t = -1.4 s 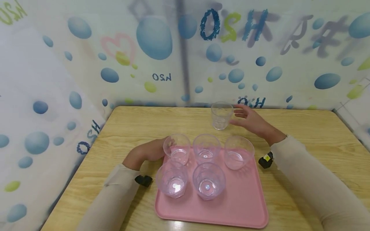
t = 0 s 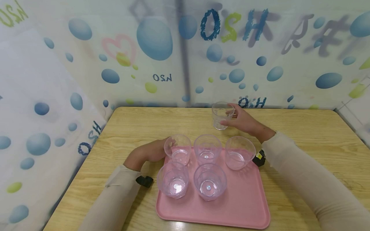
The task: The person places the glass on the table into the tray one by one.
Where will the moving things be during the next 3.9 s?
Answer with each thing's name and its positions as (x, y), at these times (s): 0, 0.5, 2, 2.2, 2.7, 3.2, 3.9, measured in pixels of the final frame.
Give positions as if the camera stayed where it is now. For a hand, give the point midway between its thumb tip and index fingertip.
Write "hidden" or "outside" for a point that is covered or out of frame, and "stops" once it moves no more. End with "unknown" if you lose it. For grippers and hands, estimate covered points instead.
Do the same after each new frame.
clear plastic cup: (223, 116) (223, 116) (266, 126) (275, 129) (278, 137) (260, 160) (248, 185)
right hand: (222, 112) (221, 113) (267, 123) (274, 127) (277, 137) (260, 159) (246, 185)

